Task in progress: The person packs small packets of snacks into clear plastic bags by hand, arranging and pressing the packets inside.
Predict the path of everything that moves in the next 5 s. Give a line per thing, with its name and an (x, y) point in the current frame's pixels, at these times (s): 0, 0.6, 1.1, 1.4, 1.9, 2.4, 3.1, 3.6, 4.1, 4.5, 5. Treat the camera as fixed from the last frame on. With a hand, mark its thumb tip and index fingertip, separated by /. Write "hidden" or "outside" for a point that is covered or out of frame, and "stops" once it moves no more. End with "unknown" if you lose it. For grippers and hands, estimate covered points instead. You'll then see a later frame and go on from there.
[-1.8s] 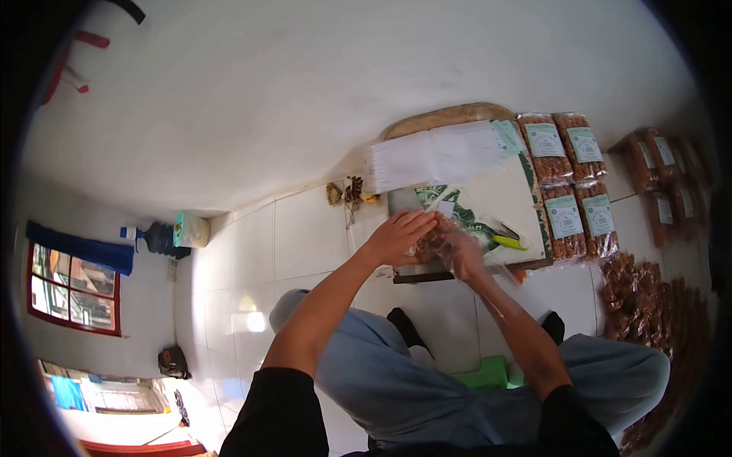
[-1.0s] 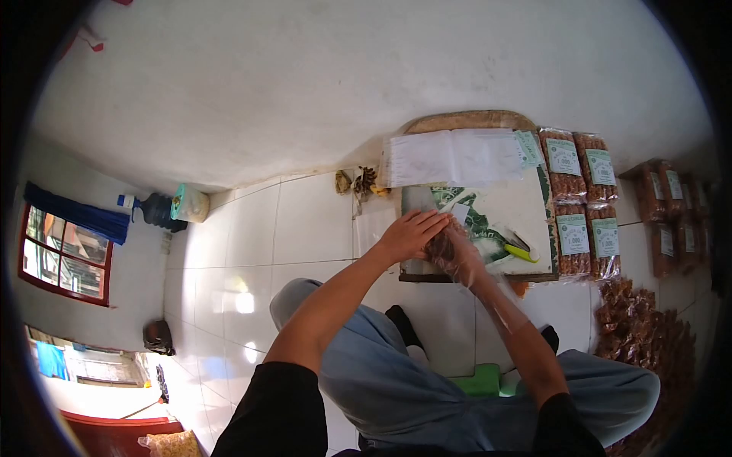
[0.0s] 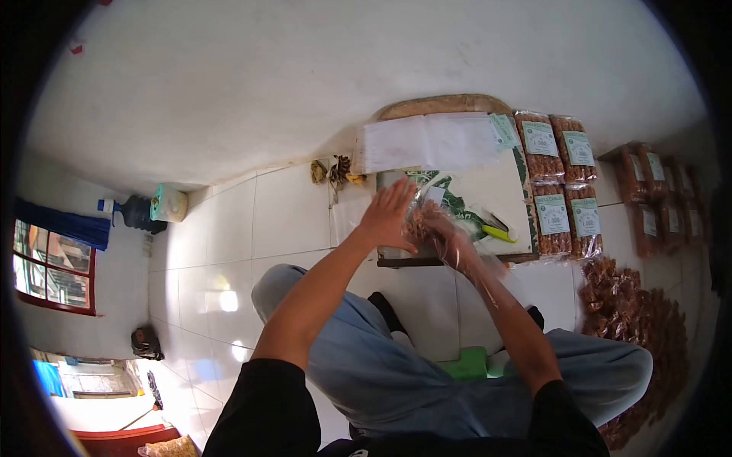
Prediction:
clear plastic bag with snack packets: (437, 228) (428, 240) (431, 246) (426, 245) (436, 246) (438, 244) (435, 244) (440, 241) (441, 239) stops
left hand: (412, 243)/(415, 186) (420, 228)/(418, 233) (415, 241)/(417, 238) (419, 238)/(415, 232) (423, 230)/(416, 229) (426, 233)/(423, 228) (432, 232)/(429, 229) (439, 223)/(433, 221) (437, 222)/(433, 223) (409, 241)/(391, 210) (413, 242)/(435, 210)
right hand: (431, 237)/(423, 220) (421, 255)/(424, 227) (429, 260)/(424, 239) (425, 260)/(416, 242) (435, 253)/(443, 234) (430, 258)/(432, 236) (435, 252)/(435, 231) (441, 249)/(434, 225) (441, 243)/(437, 222) (442, 238)/(439, 220) (444, 244)/(434, 228)

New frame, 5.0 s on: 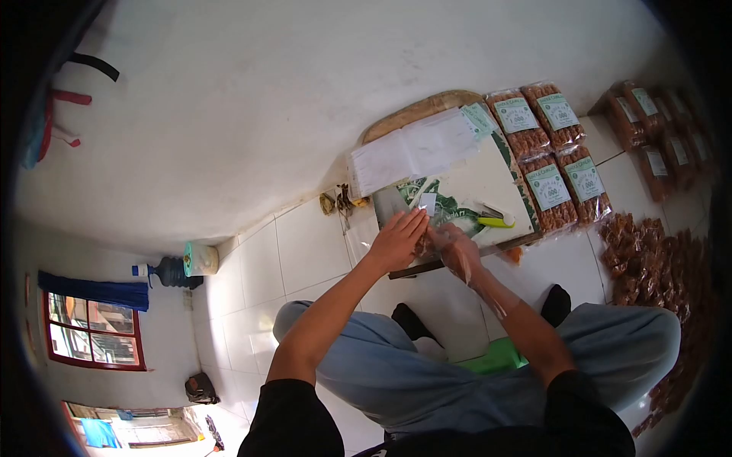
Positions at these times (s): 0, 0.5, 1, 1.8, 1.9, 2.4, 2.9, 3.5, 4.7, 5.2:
handful of small brown snack packets: hidden hidden hidden hidden hidden hidden hidden (612, 252) (578, 261) (525, 284)
right hand: (443, 245)/(429, 233) (438, 248)/(432, 230) (441, 249)/(433, 224) (484, 301)/(483, 281) (493, 292)/(491, 285) (535, 296)/(532, 293) (619, 269)/(625, 260) (610, 262)/(610, 248) (576, 266)/(580, 248) (530, 296)/(518, 255)

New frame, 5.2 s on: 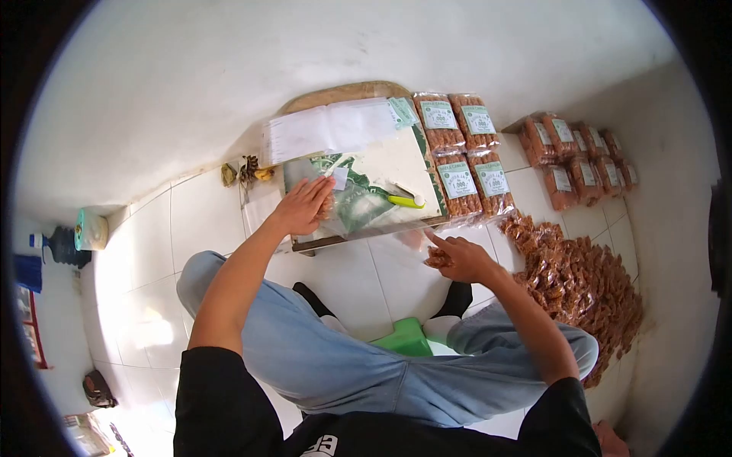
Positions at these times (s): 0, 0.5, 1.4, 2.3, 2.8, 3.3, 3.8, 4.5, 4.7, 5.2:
clear plastic bag with snack packets: (358, 210) (357, 208) (348, 210) (339, 214) (343, 211) (341, 212) (342, 210) (338, 206) stops
handful of small brown snack packets: (437, 257) (403, 233) (378, 224) (348, 218) (350, 207) (341, 209) (341, 210) (337, 203) stops
right hand: (442, 269)/(430, 230) (407, 239)/(400, 236) (380, 233)/(381, 216) (358, 216)/(349, 212) (365, 215)/(362, 200) (349, 221)/(344, 195) (349, 214)/(350, 189) (345, 194)/(343, 196) (346, 193)/(344, 191) (339, 193)/(334, 195)

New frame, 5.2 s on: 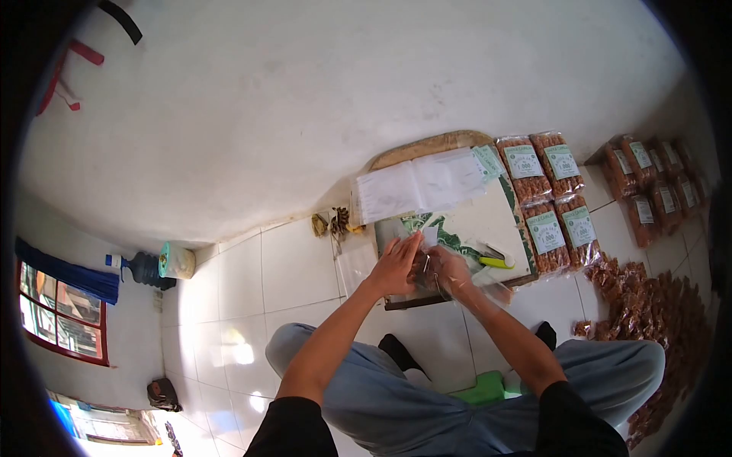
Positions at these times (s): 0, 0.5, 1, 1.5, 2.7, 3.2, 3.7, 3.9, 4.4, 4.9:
handful of small brown snack packets: (428, 266) (428, 266) (428, 267) (435, 286) (424, 279) (437, 281) (429, 281) (440, 276) (442, 271) hidden
left hand: (411, 281)/(417, 231) (415, 285)/(424, 235) (416, 287)/(423, 234) (413, 288)/(422, 235) (414, 286)/(418, 234) (411, 289)/(416, 237) (421, 295)/(414, 233) (425, 266)/(409, 228) (414, 246)/(410, 220) (426, 250)/(424, 226)
right hand: (431, 255)/(425, 256) (431, 265)/(432, 252) (427, 265)/(423, 247) (443, 286)/(437, 272) (421, 281)/(424, 269) (440, 279)/(435, 267) (436, 286)/(436, 270) (439, 274)/(436, 265) (446, 278)/(446, 271) (450, 267)/(455, 265)

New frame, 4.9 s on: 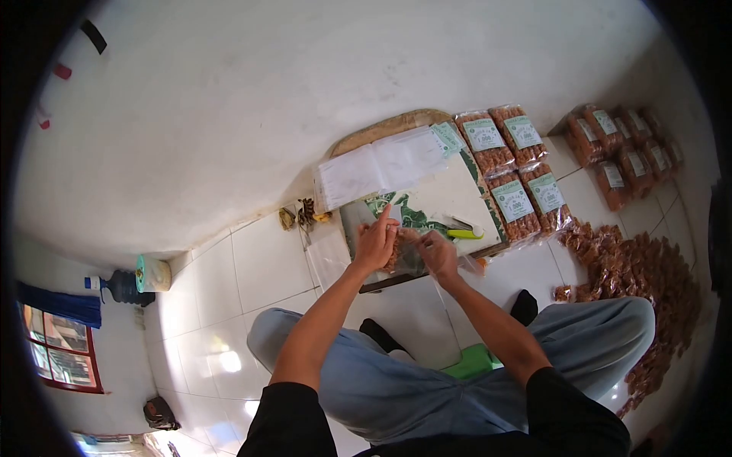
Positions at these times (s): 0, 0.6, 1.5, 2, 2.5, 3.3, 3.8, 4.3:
left hand: (392, 228)/(388, 205) (406, 235)/(397, 215) (405, 232)/(398, 212) (375, 229)/(368, 237) (384, 232)/(379, 238) (377, 224)/(373, 226) (370, 220)/(368, 221) (374, 217)/(369, 216)
right hand: (418, 243)/(423, 240) (413, 239)/(419, 237) (413, 241)/(415, 244) (414, 245)/(414, 240) (416, 247)/(417, 243) (407, 249)/(407, 243) (412, 256)/(405, 243) (408, 258)/(399, 234)

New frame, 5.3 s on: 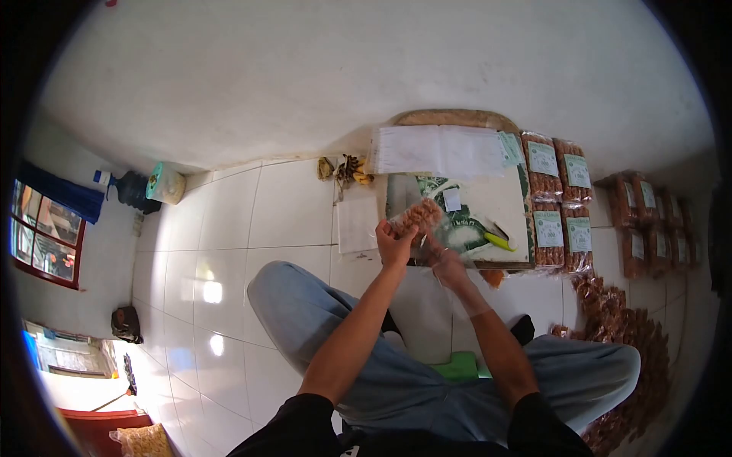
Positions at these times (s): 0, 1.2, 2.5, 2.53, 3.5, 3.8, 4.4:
clear plastic bag with snack packets: (423, 226) (434, 226) (438, 226) (439, 225) (442, 228) (450, 228) (437, 231)
left hand: (417, 226)/(384, 220) (422, 229)/(400, 225) (419, 228)/(401, 223) (419, 229)/(402, 223) (431, 242)/(434, 209) (431, 233)/(435, 203) (421, 217)/(411, 213)
right hand: (432, 258)/(425, 236) (439, 249)/(432, 240) (447, 231)/(454, 222) (448, 229)/(454, 222) (451, 219)/(452, 224) (458, 229)/(463, 229) (439, 243)/(441, 229)

